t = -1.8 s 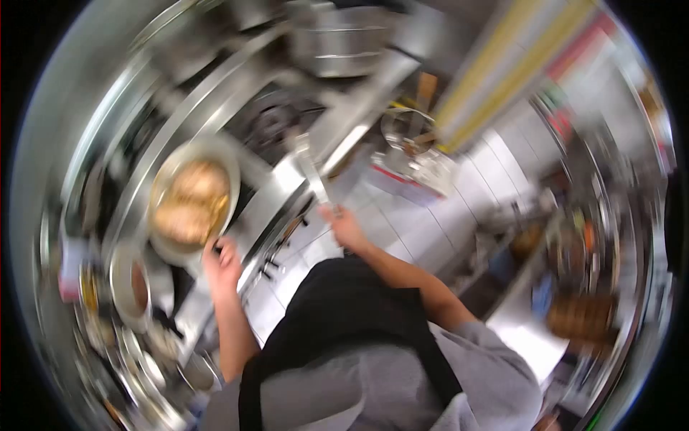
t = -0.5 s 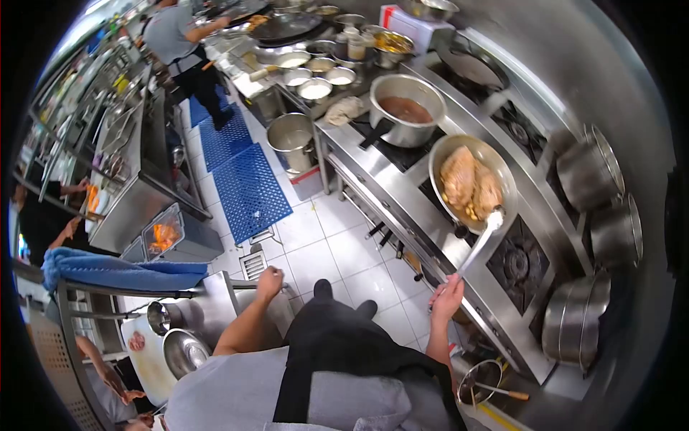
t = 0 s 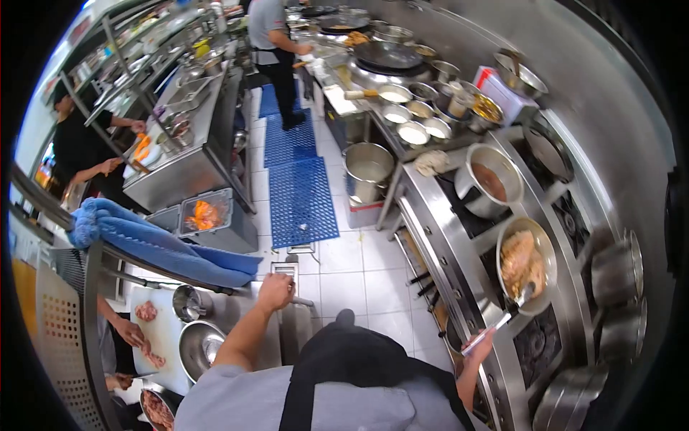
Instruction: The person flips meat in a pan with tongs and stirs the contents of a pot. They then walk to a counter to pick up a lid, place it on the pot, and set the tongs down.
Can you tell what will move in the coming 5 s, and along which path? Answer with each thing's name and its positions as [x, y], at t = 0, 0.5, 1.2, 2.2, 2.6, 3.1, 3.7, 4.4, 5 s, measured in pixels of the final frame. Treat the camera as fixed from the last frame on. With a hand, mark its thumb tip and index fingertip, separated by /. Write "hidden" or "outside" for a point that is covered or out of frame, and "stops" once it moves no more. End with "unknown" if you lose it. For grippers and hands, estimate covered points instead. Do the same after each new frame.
metal tongs: [502, 321] [504, 325] [510, 323] [504, 325] [508, 320] [519, 320] [510, 320] stops

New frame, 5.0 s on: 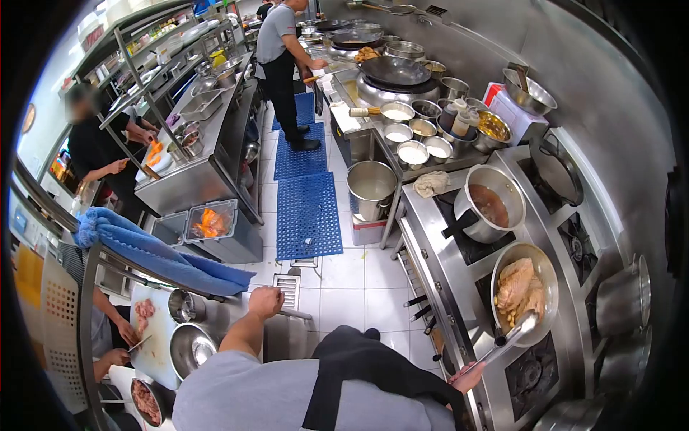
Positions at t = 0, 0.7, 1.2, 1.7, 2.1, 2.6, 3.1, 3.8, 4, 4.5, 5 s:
metal tongs: [497, 348] [500, 353] [500, 352] [497, 348] [498, 348] [512, 349] [500, 345] [500, 345] [499, 345] [503, 343] [534, 323]
left hand: [282, 293]/[276, 296] [282, 292]/[276, 295] [281, 292]/[275, 296] [281, 291]/[276, 295] [281, 292]/[275, 295] [280, 292]/[275, 296] [280, 292]/[275, 296] [280, 292]/[275, 295] [280, 292]/[275, 295] [292, 287]/[282, 289] [482, 318]/[478, 337]
right hand: [485, 360]/[470, 363] [486, 363]/[470, 362] [489, 363]/[473, 364] [489, 358]/[471, 363] [490, 358]/[473, 363] [498, 360]/[480, 360] [491, 356]/[473, 360] [490, 357]/[472, 361] [489, 358]/[472, 361] [491, 363]/[474, 364] [523, 351]/[519, 358]

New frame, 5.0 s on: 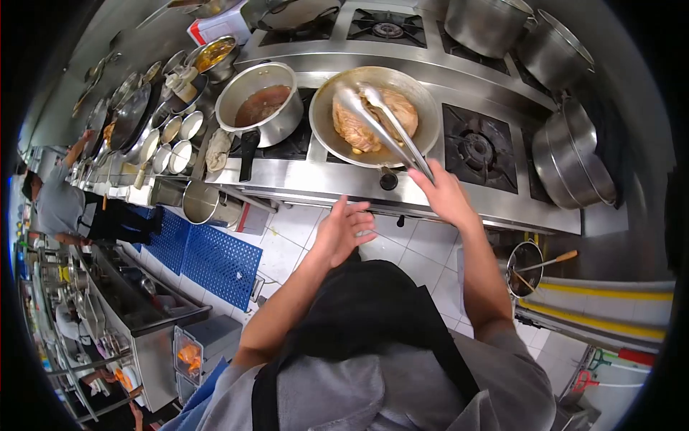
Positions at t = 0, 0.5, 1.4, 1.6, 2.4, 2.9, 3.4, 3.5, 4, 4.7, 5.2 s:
metal tongs: [393, 135] [377, 138] [374, 145] [375, 148] [393, 163] [393, 161] [316, 91] [270, 95] [262, 96] [232, 105] [246, 90]
left hand: [340, 194]/[366, 206] [381, 162]/[396, 176] [381, 164]/[393, 172] [382, 164]/[394, 173] [279, 250]/[282, 256] [237, 146]/[254, 153] [244, 147]/[246, 160] stops
right hand: [415, 169]/[426, 173] [376, 151]/[396, 145] [381, 156]/[396, 151] [387, 161]/[411, 158] [405, 200]/[415, 200] [398, 195]/[410, 197] [329, 112]/[348, 106] [291, 101]/[306, 96] [264, 75]/[267, 75] [239, 91]/[242, 88] [253, 77]/[255, 75]

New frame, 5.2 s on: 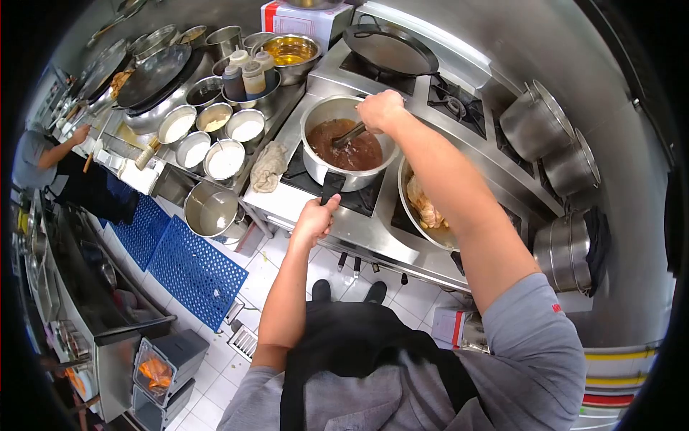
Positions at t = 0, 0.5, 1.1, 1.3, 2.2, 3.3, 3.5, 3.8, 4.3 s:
metal tongs: [358, 128] [375, 144] [373, 146] [359, 131] [361, 145] [369, 147] [368, 140] [342, 141] [362, 142]
left hand: [339, 192]/[335, 207] [340, 193]/[335, 208] [339, 192]/[336, 207] [339, 193]/[335, 207] [339, 193]/[336, 207] [339, 201]/[335, 222] [339, 206]/[336, 221] [337, 201]/[335, 219] [331, 200]/[332, 223]
right hand: [376, 120]/[373, 116] [391, 132]/[388, 128] [390, 138]/[387, 130] [376, 129]/[375, 121] [380, 135]/[379, 119] [374, 143]/[384, 132] [381, 131]/[387, 121] [349, 132]/[359, 116] [360, 142]/[368, 129]

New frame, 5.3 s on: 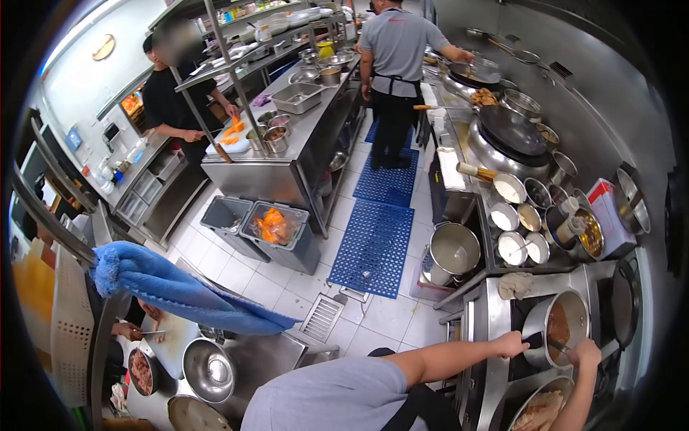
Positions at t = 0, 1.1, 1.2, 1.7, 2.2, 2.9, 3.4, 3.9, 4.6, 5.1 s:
metal tongs: [563, 349] [562, 376] [567, 383] outside outside outside [561, 427] [565, 391] outside outside
large piece of meat: [538, 411] [538, 411] [538, 411] [538, 411] [538, 411] [538, 411] [538, 412] [537, 409] [529, 428] outside
left hand: [528, 343]/[516, 346] [531, 342]/[518, 350] [530, 340]/[520, 349] [475, 388]/[466, 402] outside outside outside outside outside outside
right hand: [571, 352]/[581, 348] [557, 403]/[562, 408] [552, 416]/[561, 417] outside outside outside outside [574, 389]/[589, 394] outside unknown

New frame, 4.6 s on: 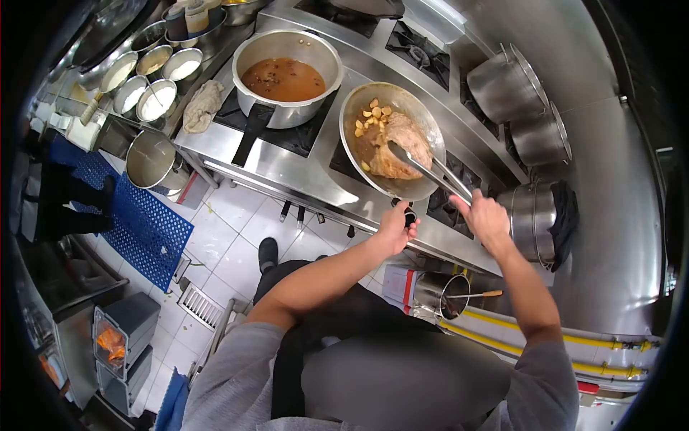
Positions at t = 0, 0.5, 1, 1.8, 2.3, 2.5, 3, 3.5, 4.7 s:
metal tongs: [434, 173] [456, 190] [417, 167] [431, 178] [478, 180] [461, 186] [442, 186] [445, 177] [457, 193]
large piece of meat: [394, 156] [403, 168] [383, 137] [387, 140] [392, 144] stops
smaller piece of meat: [409, 135] [409, 135] [409, 135] [409, 135] [409, 135] [409, 135] [420, 146] [423, 144] [432, 156]
left hand: [407, 198]/[409, 208] [405, 198]/[407, 208] [400, 194]/[401, 205] stops
right hand: [455, 196]/[479, 202] [478, 209]/[502, 206] [431, 188]/[452, 198] [446, 201]/[458, 215] [483, 203]/[495, 215] [468, 208]/[482, 213] [443, 204]/[456, 208] [459, 193]/[462, 217] [462, 213]/[481, 215]

